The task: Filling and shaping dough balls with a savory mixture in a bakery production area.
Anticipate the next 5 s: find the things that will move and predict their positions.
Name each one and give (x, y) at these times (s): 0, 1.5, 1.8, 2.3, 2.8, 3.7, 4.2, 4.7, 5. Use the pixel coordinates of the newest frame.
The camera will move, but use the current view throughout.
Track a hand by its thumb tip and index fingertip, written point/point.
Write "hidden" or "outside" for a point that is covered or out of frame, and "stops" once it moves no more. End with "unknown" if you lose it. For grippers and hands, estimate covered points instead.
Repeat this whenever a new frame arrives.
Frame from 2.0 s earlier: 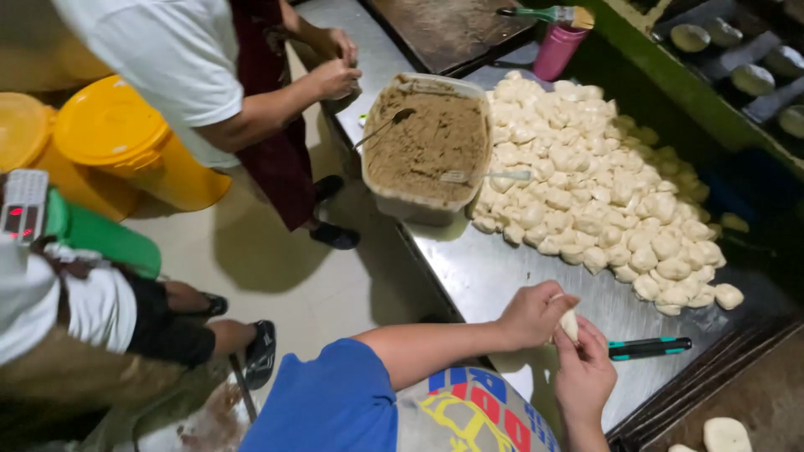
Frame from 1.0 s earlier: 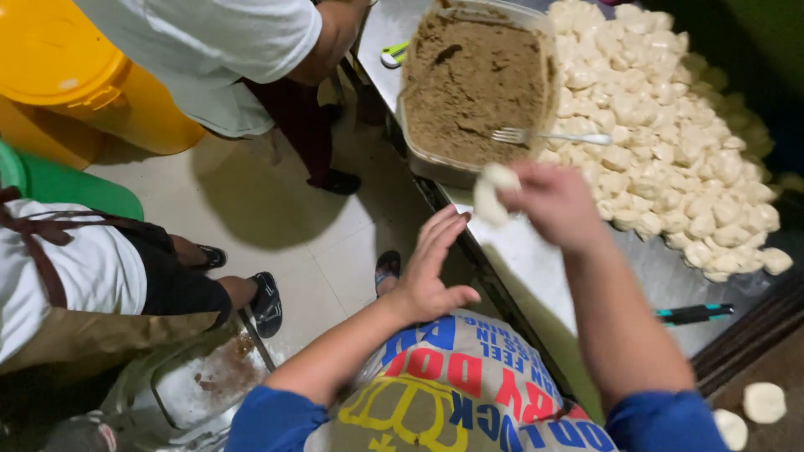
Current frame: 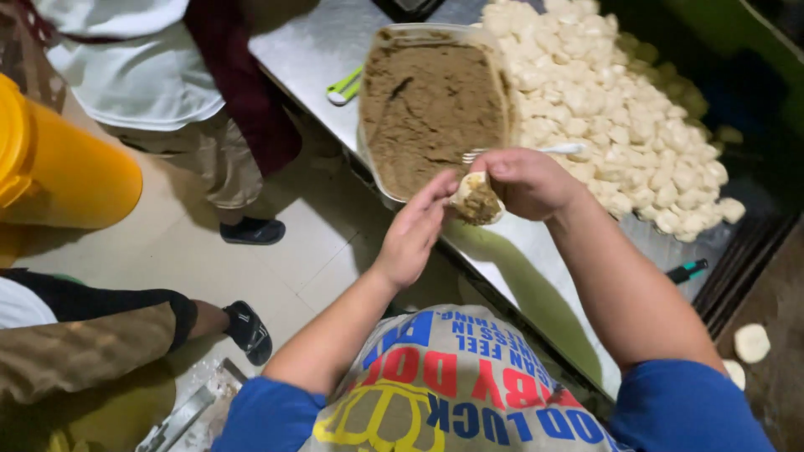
white dough piece: (476, 200) (570, 297) (569, 301) (565, 301) outside (781, 307) stops
white dough piece: hidden hidden hidden hidden (625, 256) (598, 293) (497, 288) (411, 151) (433, 186)
left hand: (442, 207)/(450, 173) (572, 295)/(574, 272) (573, 302)/(570, 298) (595, 231)/(592, 223) (615, 258)/(625, 248) (592, 271)/(587, 279) (543, 305)/(537, 257) (429, 255)/(392, 209) (420, 252)/(395, 213)
right hand: (486, 173)/(461, 181) (587, 319)/(606, 308) (580, 305)/(582, 304) (574, 299)/(590, 294) outside (607, 304)/(605, 305) (505, 266)/(497, 263) (411, 171)/(410, 161) (425, 182)/(426, 186)

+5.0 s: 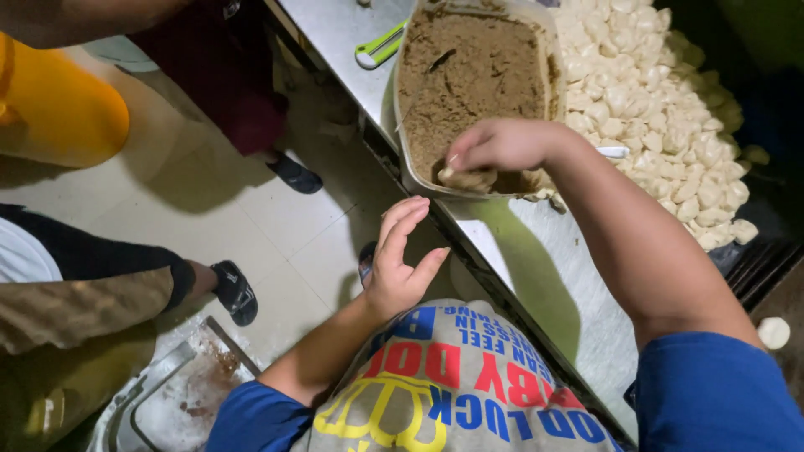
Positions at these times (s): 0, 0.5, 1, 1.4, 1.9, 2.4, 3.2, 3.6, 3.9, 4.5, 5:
white dough piece: (462, 177) (555, 234) (581, 298) (582, 306) (560, 308) (558, 306) (570, 314) outside (800, 307) stops
white dough piece: hidden hidden hidden hidden hidden hidden hidden hidden (726, 195) (696, 305) (640, 304)
left hand: (446, 249)/(425, 205) (555, 245)/(557, 211) (590, 303)/(597, 266) (590, 308)/(596, 307) (571, 313)/(574, 307) (566, 306)/(563, 302) (639, 265)/(651, 243) (697, 216)/(705, 204) (740, 193)/(730, 191) (683, 277)/(674, 290) (624, 263)/(626, 292)
right hand: (455, 171)/(454, 176) (579, 249)/(580, 226) (613, 316)/(615, 297) (605, 331)/(605, 302) (577, 312)/(573, 308) (569, 310)/(570, 308) (586, 320)/(593, 312) outside outside (701, 321)/(709, 316) (719, 267)/(655, 289)

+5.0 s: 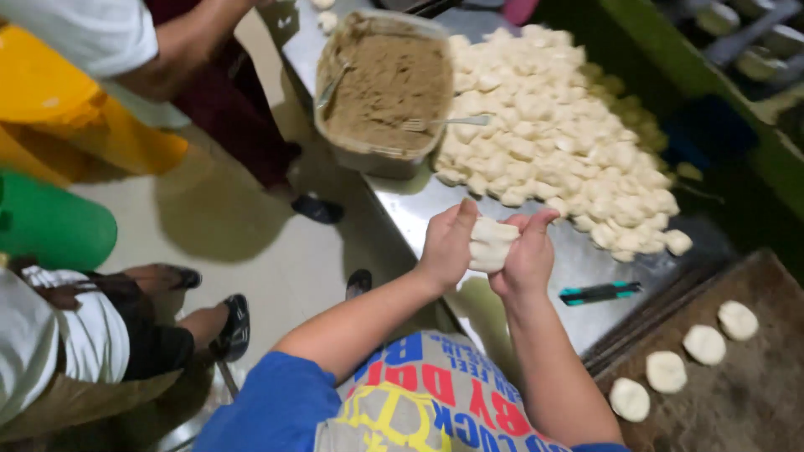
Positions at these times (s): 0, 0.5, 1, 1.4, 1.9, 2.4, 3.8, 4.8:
white dough piece: (491, 245) (373, 218) (397, 109) (364, 150) (428, 159) (499, 278) (486, 305) outside
left hand: (467, 197)/(473, 228) (285, 188)/(289, 162) (309, 195)/(307, 135) (299, 172)/(289, 123) (390, 136)/(416, 127) (496, 272)/(501, 265) (481, 297)/(485, 294) (636, 233)/(651, 214)
right hand: (563, 213)/(512, 237) (372, 201)/(375, 206) (379, 107)/(387, 106) (341, 129)/(355, 143) (419, 144)/(409, 123) (518, 275)/(514, 262) (486, 301)/(491, 307) outside

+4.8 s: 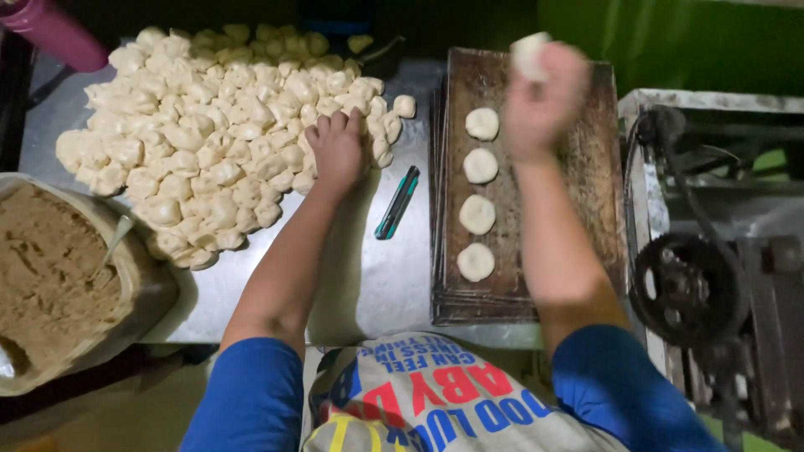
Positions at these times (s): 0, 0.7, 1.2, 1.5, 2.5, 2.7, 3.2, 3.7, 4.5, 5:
white dough piece: (530, 56) (481, 90) stops
white dough piece: hidden (361, 225) (264, 318) (204, 371) (67, 332) (95, 321) (242, 291) (308, 309) (331, 295) (333, 292)
left hand: (367, 136)/(358, 112) (361, 230)/(356, 227) (220, 310)/(251, 318) (185, 424)/(155, 386) (11, 436)/outside (49, 355)/(67, 315) (213, 314)/(203, 300) (301, 324)/(295, 302) (322, 303)/(323, 297) (293, 280)/(292, 276)
right hand: (524, 61)/(540, 50) (370, 240)/(366, 211) (262, 333)/(256, 331) (214, 347)/(221, 346) (16, 339)/(28, 352) (73, 338)/(50, 322) (242, 278)/(227, 276) (313, 308)/(303, 297) (324, 308)/(336, 305) (330, 292)/(333, 278)

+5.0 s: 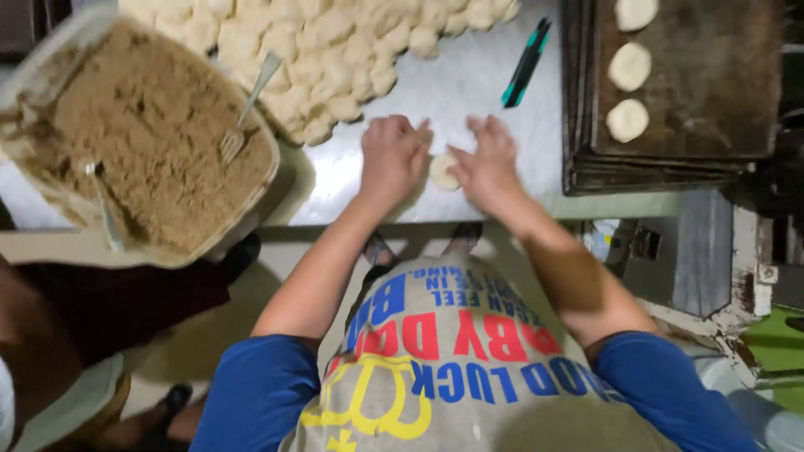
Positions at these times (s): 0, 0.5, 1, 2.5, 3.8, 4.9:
white dough piece: (445, 171) outside (656, 122) (677, 124) stops
white dough piece: hidden hidden hidden hidden (476, 131) (389, 183)
left hand: (426, 147)/(421, 144) (469, 38)/outside (646, 169)/(662, 111) outside (444, 118)/(456, 127) (367, 162)/(379, 168)
right hand: (451, 166)/(452, 151) outside (630, 177)/(660, 118) outside (482, 135)/(479, 128) (402, 201)/(401, 119)

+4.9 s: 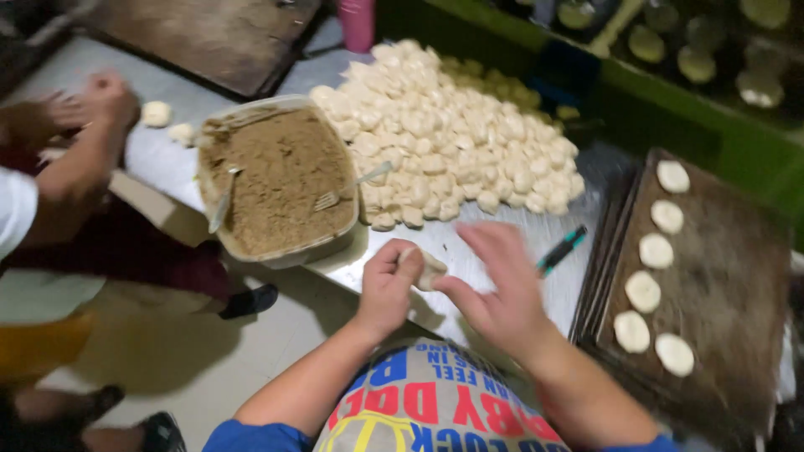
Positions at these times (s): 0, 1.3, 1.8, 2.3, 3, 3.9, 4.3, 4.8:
white dough piece: (428, 270) (352, 262) (260, 241) (284, 213) (460, 276) (471, 312) (467, 307) (468, 305)
left hand: (421, 248)/(426, 257) (350, 357)/(307, 272) (246, 353)/(232, 305) (276, 242)/(266, 207) (452, 284)/(452, 274) (469, 320)/(472, 305) (461, 313)/(457, 300) (462, 305)/(463, 302)
right hand: (434, 283)/(461, 228) (355, 260)/(363, 255) (257, 245)/(267, 247) (302, 212)/(278, 202) (471, 262)/(460, 252) (475, 316)/(477, 305) (471, 316)/(480, 306) (469, 310)/(470, 303)

